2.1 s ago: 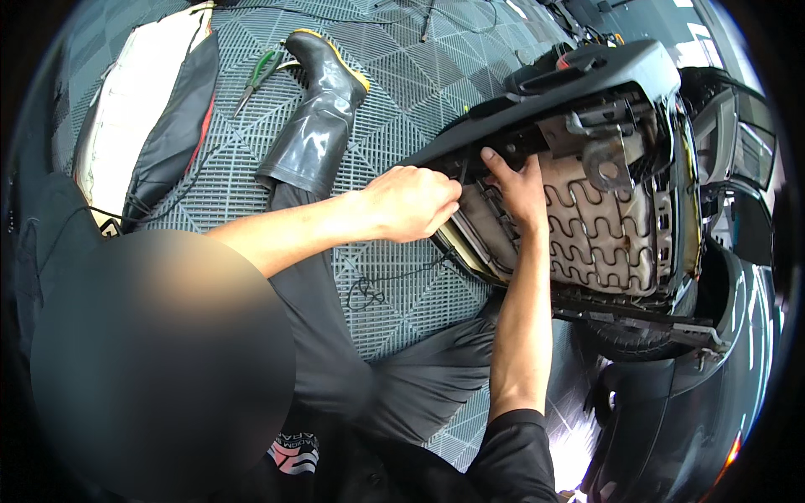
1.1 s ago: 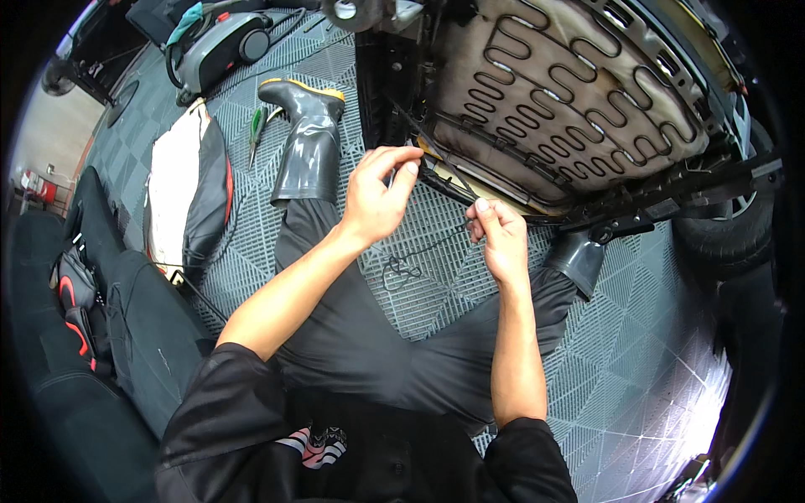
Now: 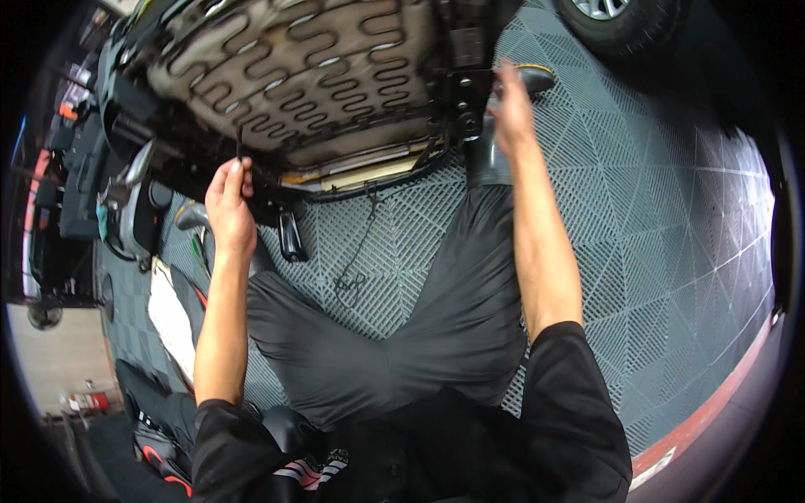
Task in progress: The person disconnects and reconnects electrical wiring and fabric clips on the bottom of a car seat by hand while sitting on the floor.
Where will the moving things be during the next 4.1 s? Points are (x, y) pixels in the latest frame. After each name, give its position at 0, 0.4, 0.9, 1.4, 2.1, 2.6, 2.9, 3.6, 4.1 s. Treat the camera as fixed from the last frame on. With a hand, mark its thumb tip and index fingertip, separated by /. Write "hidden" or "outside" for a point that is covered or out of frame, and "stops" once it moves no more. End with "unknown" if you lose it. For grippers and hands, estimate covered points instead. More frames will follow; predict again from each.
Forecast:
black drawstring cord: hidden hidden (459, 4) outside (554, 135) outside outside outside outside
right hand: (509, 66)/(501, 65) (482, 90)/(467, 80) (470, 18)/(462, 8) (465, 4)/outside (563, 106)/(556, 107) outside outside outside outside

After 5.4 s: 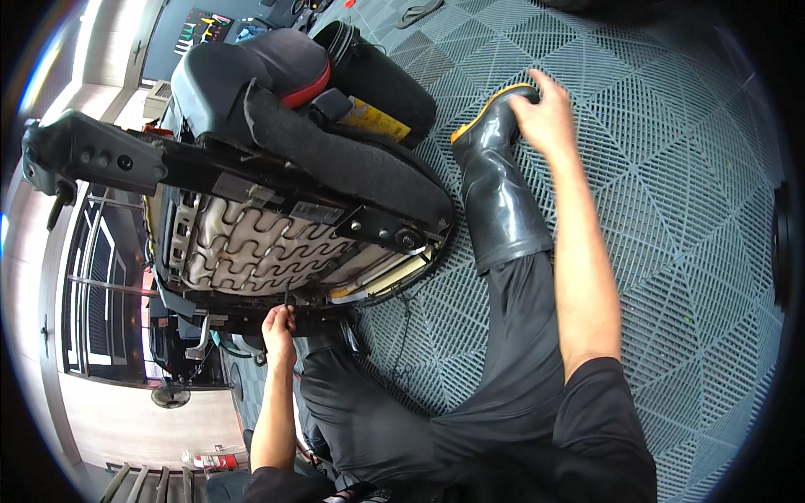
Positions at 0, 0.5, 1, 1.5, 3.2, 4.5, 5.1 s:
black drawstring cord: (358, 133) hidden hidden hidden hidden (337, 152) (337, 172)
left hand: (283, 307)/(290, 309) (279, 312)/(288, 316) (280, 312)/(289, 315) (279, 321)/(289, 323) (274, 346)/(265, 331) (388, 204)/(379, 191) (425, 292)/(422, 271)
right hand: (520, 90)/(538, 67) (324, 123)/(303, 111) (323, 118)/(317, 117) (326, 122)/(304, 113) (697, 193)/(697, 216) unknown

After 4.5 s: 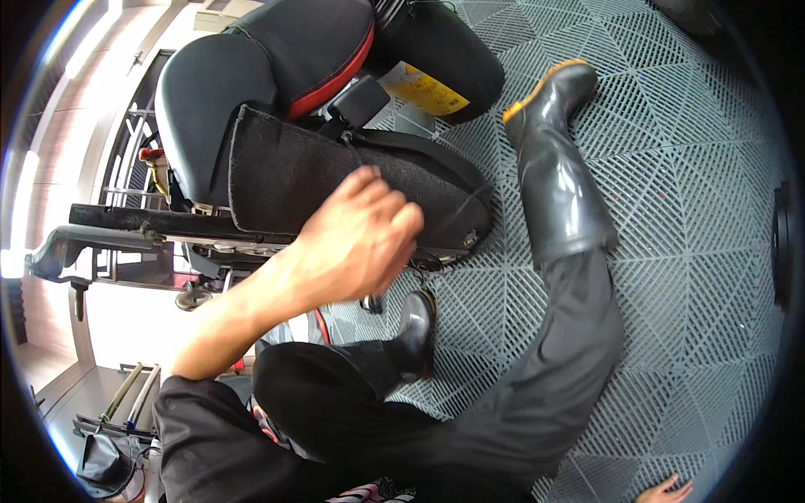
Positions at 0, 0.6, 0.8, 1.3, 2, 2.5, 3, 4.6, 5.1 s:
black drawstring cord: (361, 161) (346, 256) (363, 230) (408, 212) (391, 131) (444, 152) (451, 104) (267, 23) (251, 105)
left hand: (404, 245)/(396, 232) (392, 399)/(399, 373) (388, 390)/(406, 369) (416, 369)/(441, 334) (392, 289)/(385, 238) (390, 303)/(388, 254) (381, 323)/(381, 274) (221, 32)/(247, 83) (180, 46)/(216, 89)

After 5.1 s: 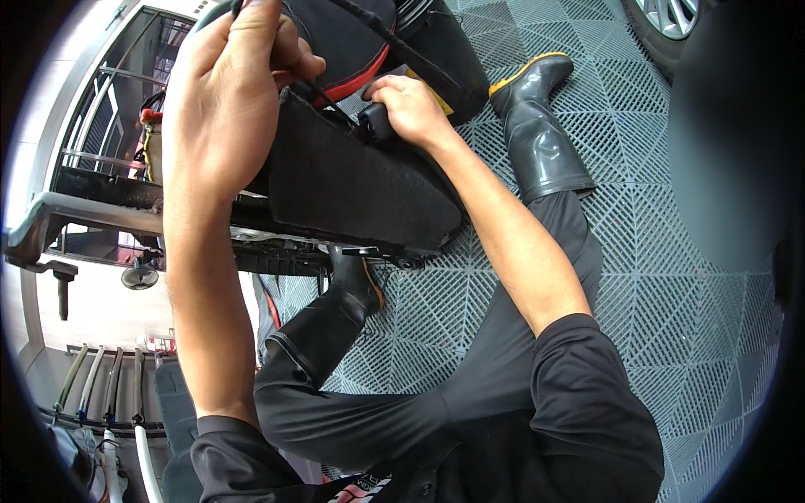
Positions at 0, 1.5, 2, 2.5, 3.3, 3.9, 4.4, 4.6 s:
black drawstring cord: hidden (298, 265) (319, 255) (311, 259) (275, 259) (296, 258) (300, 261) hidden
black drawstring cord: (321, 91) hidden hidden hidden hidden hidden (458, 158) (447, 293)
left hand: outside/(281, 61) (297, 271)/(300, 266) (313, 260)/(311, 256) (284, 257)/(290, 255) (264, 258)/(273, 259) (295, 260)/(304, 258) (308, 269)/(304, 263) (297, 256)/(295, 233)
right hand: (376, 97)/(368, 99) (453, 36)/(457, 25) (431, 46)/(440, 37) (427, 59)/(436, 54) (409, 66)/(421, 64) (390, 63)/(403, 66) (381, 122)/(399, 145) (336, 242)/(364, 207)

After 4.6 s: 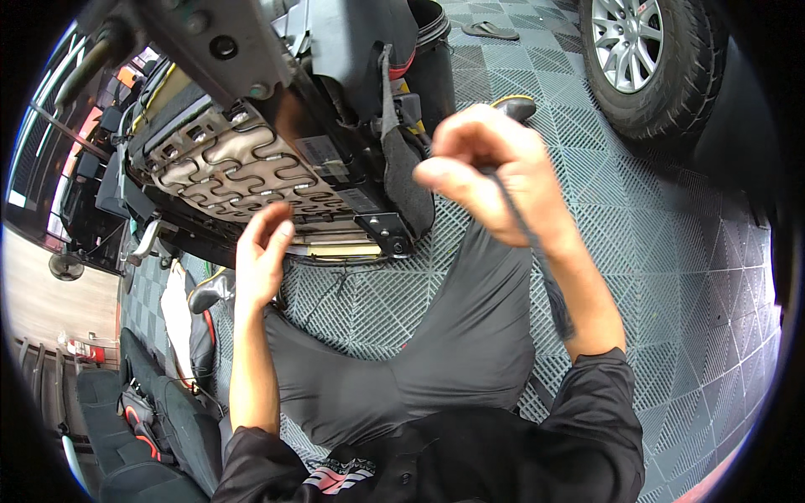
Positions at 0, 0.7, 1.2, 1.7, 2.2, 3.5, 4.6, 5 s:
black drawstring cord: (518, 214) (475, 122) (495, 145) (435, 208) (495, 118) hidden (399, 125) (394, 143)
dark grey felt seat flap: (402, 157) (423, 120) (422, 134) (389, 120) (411, 148) (409, 121) (430, 95) (413, 102)
left hand: (287, 227)/(282, 206) (246, 134)/(317, 103) (297, 122)/(323, 107) (308, 145)/(319, 114) (309, 149)/(314, 112) (346, 151)/(338, 108) (403, 110)/(415, 107) (412, 149)/(414, 134)
right hand: (425, 168)/(447, 148) (436, 88)/(465, 67) (433, 107)/(445, 91) (398, 205)/(395, 178) (446, 91)/(443, 70) (423, 80)/(397, 94) (403, 28)/(393, 98) (475, 96)/(465, 79)

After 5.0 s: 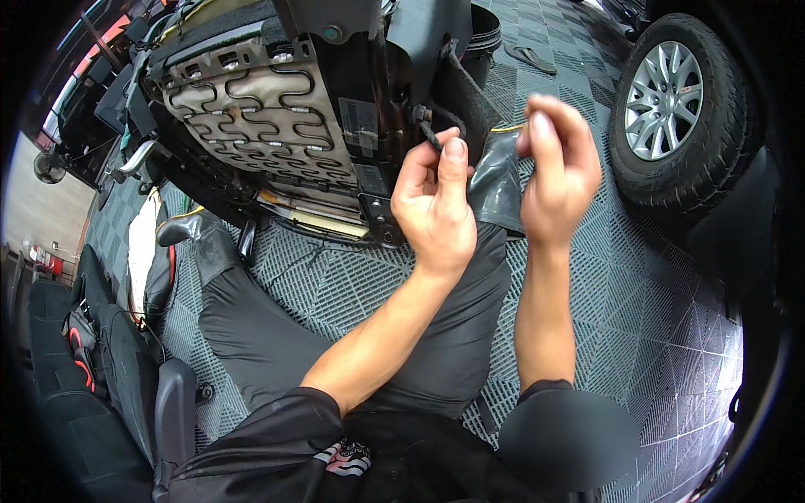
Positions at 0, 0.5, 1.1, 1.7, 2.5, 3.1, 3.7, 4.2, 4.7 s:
black drawstring cord: (430, 133) (394, 164) (440, 88) hidden hidden hidden (336, 75) (310, 94) (274, 64)
left hand: (446, 145)/(451, 132) (423, 198)/(412, 172) (308, 42)/(386, 64) (312, 9)/(396, 60) (330, 14)/(415, 26) (322, 4)/(421, 63) (298, 86)/(318, 73) (278, 87)/(293, 71) (218, 60)/(224, 43)
right hand: (524, 118)/(520, 98) (422, 196)/(431, 162) (436, 111)/(449, 110) (447, 66)/(475, 47) (443, 71)/(466, 40) (429, 91)/(444, 74) (450, 136)/(503, 76) (448, 145)/(479, 119) (450, 116)/(468, 106)

